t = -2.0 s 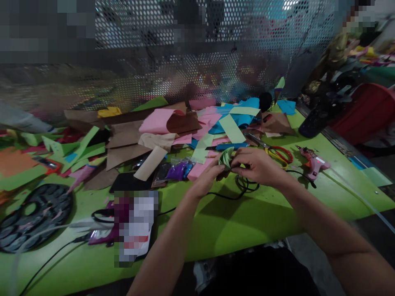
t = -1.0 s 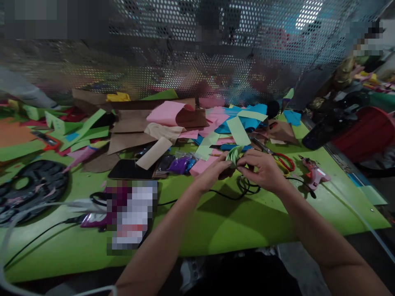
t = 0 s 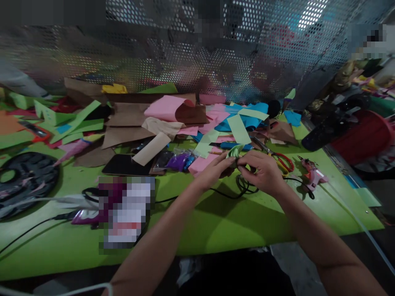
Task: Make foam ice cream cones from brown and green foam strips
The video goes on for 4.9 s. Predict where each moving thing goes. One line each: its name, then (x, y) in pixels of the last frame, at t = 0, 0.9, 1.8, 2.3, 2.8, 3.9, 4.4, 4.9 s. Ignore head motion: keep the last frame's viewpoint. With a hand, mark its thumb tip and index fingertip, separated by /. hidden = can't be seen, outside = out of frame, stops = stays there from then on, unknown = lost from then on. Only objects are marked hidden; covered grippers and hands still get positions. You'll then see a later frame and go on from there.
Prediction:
left hand: (237, 157)/(235, 161) (239, 157)/(232, 164) (235, 157)/(236, 160) (233, 154)/(234, 161) (234, 155)/(234, 160) (234, 154)/(238, 156) (234, 166)/(236, 162) (237, 163)/(240, 154)
right hand: (240, 165)/(237, 169) (240, 166)/(237, 169) (241, 166)/(236, 170) (241, 164)/(237, 164) (240, 165)/(237, 168) (238, 164)/(235, 164) (239, 161)/(239, 163) (242, 159)/(242, 162)

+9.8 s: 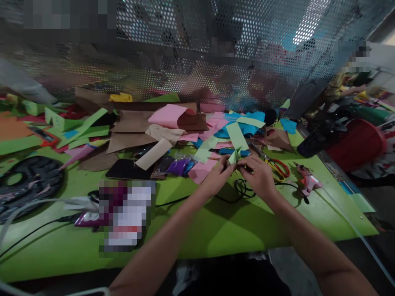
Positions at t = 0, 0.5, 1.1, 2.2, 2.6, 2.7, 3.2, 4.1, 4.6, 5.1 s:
left hand: (236, 164)/(234, 160) (238, 166)/(233, 165) (233, 166)/(232, 167) (232, 168)/(232, 168) (232, 167)/(231, 169) (231, 167)/(231, 169) (239, 168)/(235, 165) (234, 171)/(232, 162) stops

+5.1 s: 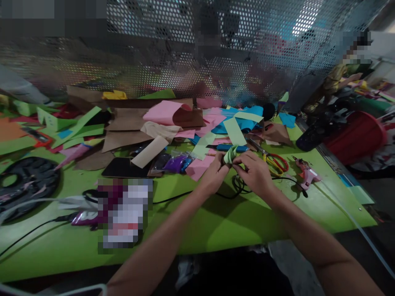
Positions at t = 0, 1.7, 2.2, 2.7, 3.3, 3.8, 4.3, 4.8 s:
green and brown foam ice cream cone: (230, 155) (221, 149) (224, 152) (224, 151) (226, 151) (225, 151) (221, 149) (221, 150)
left hand: (229, 165)/(229, 160) (223, 159)/(224, 156) (225, 162)/(224, 157) (225, 163)/(225, 157) (227, 162)/(227, 156) (225, 162)/(225, 157) stops

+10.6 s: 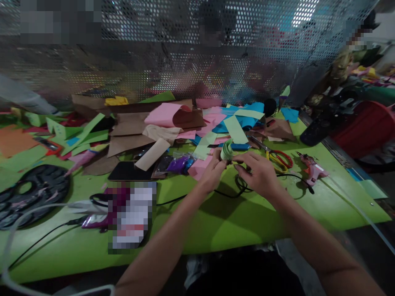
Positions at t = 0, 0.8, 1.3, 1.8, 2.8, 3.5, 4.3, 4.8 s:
pink hot glue gun: (314, 170) (314, 170) (314, 170) (314, 170) (316, 171) (299, 170) (263, 161) (261, 162)
right hand: (237, 164)/(231, 163) (237, 165)/(230, 162) (236, 166)/(229, 161) (235, 166)/(228, 161) (309, 174)/(322, 167) (294, 176)/(294, 167) (260, 172)/(260, 173) (258, 170)/(257, 173)

